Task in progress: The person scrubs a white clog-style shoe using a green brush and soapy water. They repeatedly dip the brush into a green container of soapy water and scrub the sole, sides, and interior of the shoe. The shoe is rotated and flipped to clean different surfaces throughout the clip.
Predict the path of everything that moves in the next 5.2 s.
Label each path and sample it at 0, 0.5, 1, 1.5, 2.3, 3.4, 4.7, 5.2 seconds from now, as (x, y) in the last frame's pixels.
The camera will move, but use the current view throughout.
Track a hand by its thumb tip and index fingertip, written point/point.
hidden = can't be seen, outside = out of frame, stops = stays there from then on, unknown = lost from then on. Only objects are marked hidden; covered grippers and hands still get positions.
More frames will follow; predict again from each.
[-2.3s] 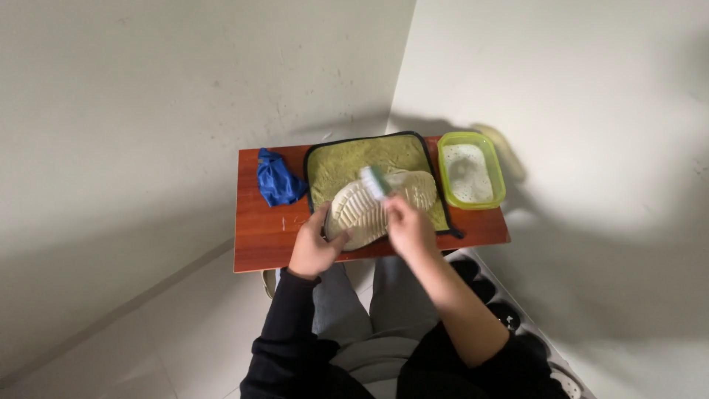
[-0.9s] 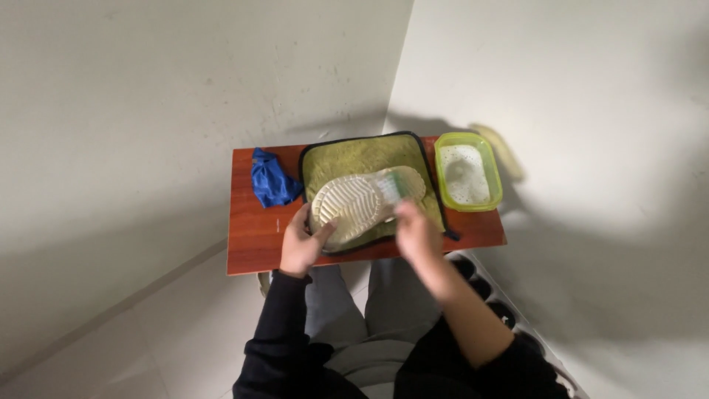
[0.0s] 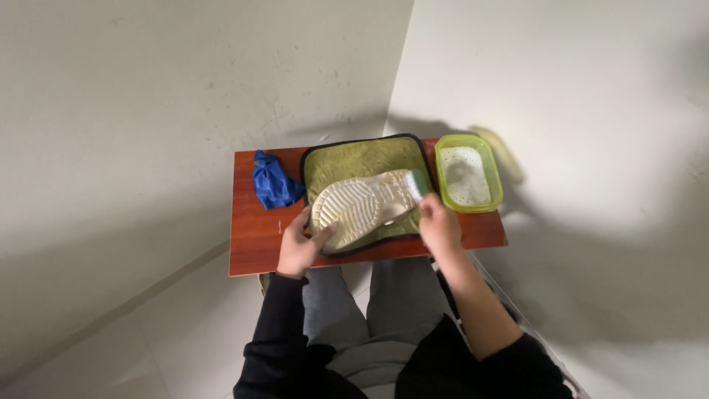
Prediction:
green scrub brush: (418, 185) (401, 184) (429, 174) (422, 183) (391, 185) (402, 194) (372, 213) (409, 180)
right hand: (421, 210)/(418, 209) (406, 210)/(403, 205) (432, 196)/(429, 197) (423, 208)/(420, 206) (391, 217)/(386, 213) (409, 218)/(409, 223) (379, 238)/(378, 236) (415, 201)/(413, 202)

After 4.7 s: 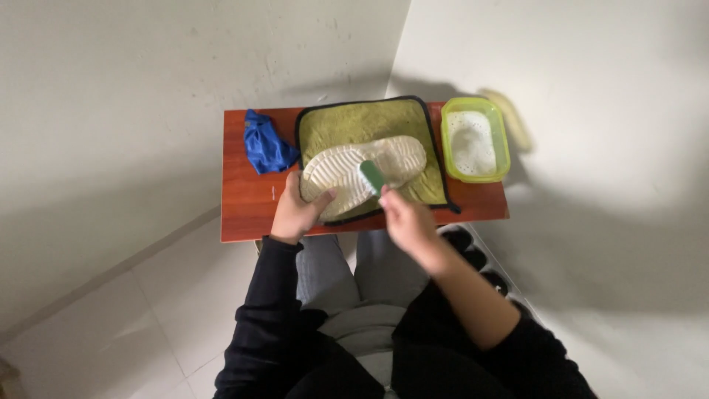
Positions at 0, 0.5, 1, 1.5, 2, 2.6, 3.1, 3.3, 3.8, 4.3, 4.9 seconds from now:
green scrub brush: (373, 177) (415, 142) (400, 154) (412, 142) (391, 162) (382, 168) (420, 151) (415, 149) (419, 150) (393, 163) (392, 171)
left hand: (333, 189)/(309, 179) (338, 192)/(310, 173) (335, 195)/(310, 177) (339, 193)/(315, 170) (334, 207)/(317, 176) stops
right hand: (380, 204)/(379, 202) (419, 166)/(417, 167) (414, 176)/(412, 179) (416, 167)/(412, 168) (401, 193)/(397, 194) (388, 193)/(385, 194) (425, 175)/(421, 173) (414, 178)/(410, 172) (420, 186)/(415, 179) (404, 193)/(402, 191) (403, 202)/(402, 201)

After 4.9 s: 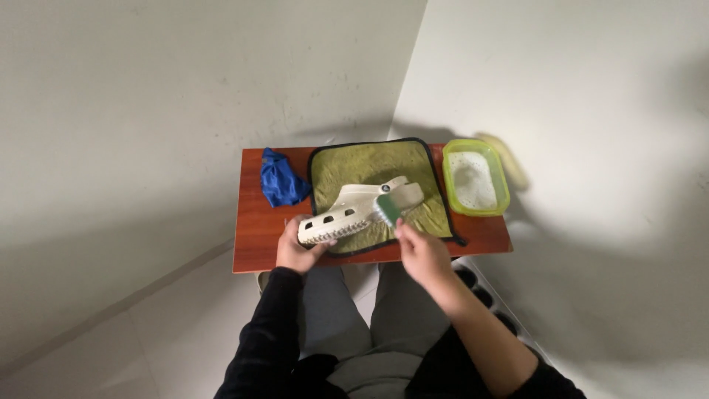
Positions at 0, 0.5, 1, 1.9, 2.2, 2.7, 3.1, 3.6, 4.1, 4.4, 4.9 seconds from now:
green scrub brush: (388, 209) (428, 190) (387, 211) (347, 213) (367, 202) (338, 221) (349, 214) (393, 204) (464, 181) (471, 192) (474, 195)
right hand: (399, 238)/(397, 237) (432, 212)/(428, 211) (398, 238)/(395, 237) (356, 246)/(351, 243) (376, 238)/(369, 232) (357, 253)/(350, 249) (363, 239)/(361, 237) (400, 237)/(396, 233) (459, 201)/(466, 200) (469, 209)/(475, 211) (468, 212)/(475, 213)

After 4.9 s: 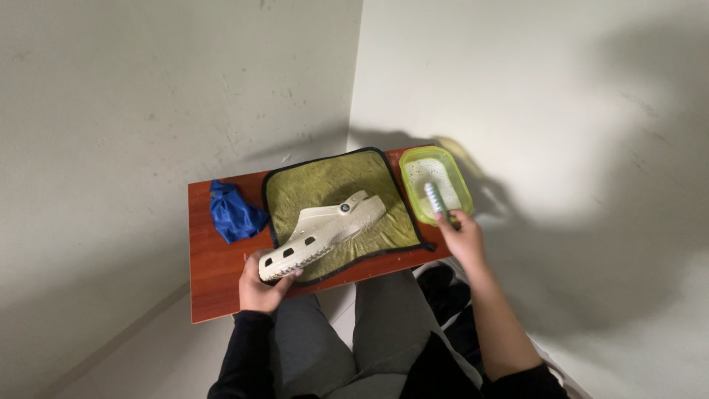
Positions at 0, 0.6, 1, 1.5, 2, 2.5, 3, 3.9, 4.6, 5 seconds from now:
green scrub brush: (435, 199) (430, 186) (427, 181) (426, 183) (426, 187) (427, 192) (453, 192) (440, 201) (343, 233) (316, 245)
left hand: (297, 272)/(272, 248) (298, 272)/(273, 249) (298, 276)/(274, 252) (298, 275)/(271, 252) (298, 277)/(272, 253) (299, 277)/(273, 254) (294, 275)/(273, 253) (310, 288)/(272, 237) (314, 287)/(288, 244) (314, 285)/(279, 237)
right hand: (432, 218)/(439, 218) (433, 198)/(439, 199) (431, 197)/(434, 199) (429, 200)/(431, 203) (429, 204)/(429, 206) (432, 206)/(430, 208) (457, 215)/(460, 214) (445, 216)/(445, 223) (362, 254)/(352, 242) (329, 270)/(322, 260)

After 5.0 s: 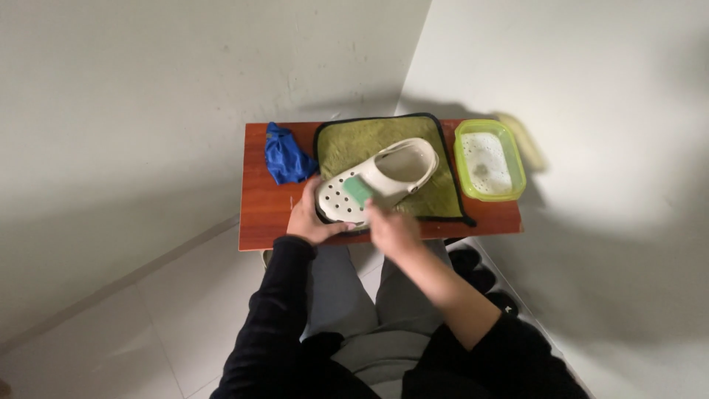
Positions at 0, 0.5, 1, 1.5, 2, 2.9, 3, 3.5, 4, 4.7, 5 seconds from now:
green scrub brush: (358, 191) (357, 171) (330, 200) (358, 197) (379, 183) (395, 195) (398, 193) (369, 187) (326, 193) (328, 195) (349, 199)
left hand: (351, 228)/(323, 176) (349, 228)/(310, 175) (344, 226)/(305, 179) (347, 226)/(311, 175) (346, 225)/(323, 179) (342, 222)/(320, 183) (344, 222)/(321, 180) (342, 222)/(320, 178) (339, 220)/(306, 178) stops
right hand: (366, 217)/(361, 207) (368, 195)/(365, 186) (345, 225)/(338, 211) (368, 227)/(361, 210) (393, 211)/(384, 196) (400, 224)/(397, 218) (396, 225)/(395, 220) (377, 216)/(371, 198) (341, 222)/(333, 206) (348, 215)/(337, 203) (364, 223)/(355, 211)

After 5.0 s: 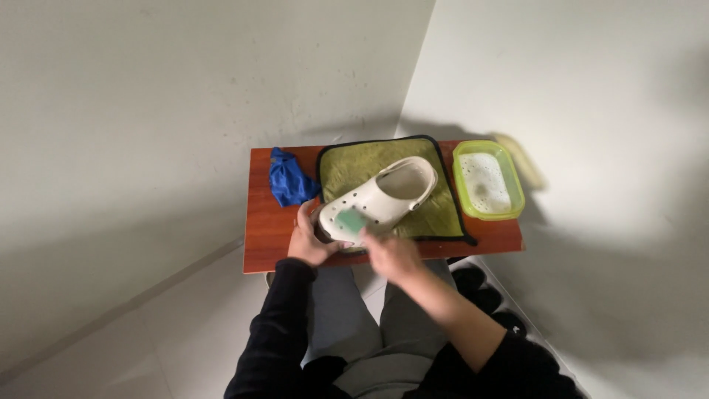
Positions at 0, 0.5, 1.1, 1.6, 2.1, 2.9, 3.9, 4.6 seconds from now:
green scrub brush: (352, 222) (361, 223) (373, 229) (390, 215) (344, 211) (356, 225) (382, 224) (340, 217)
right hand: (368, 245)/(359, 233) (372, 249)/(365, 237) (381, 256)/(375, 241) (397, 241)/(394, 230) (355, 235)/(350, 227) (366, 253)/(357, 238) (383, 253)/(381, 251) (355, 242)/(349, 230)

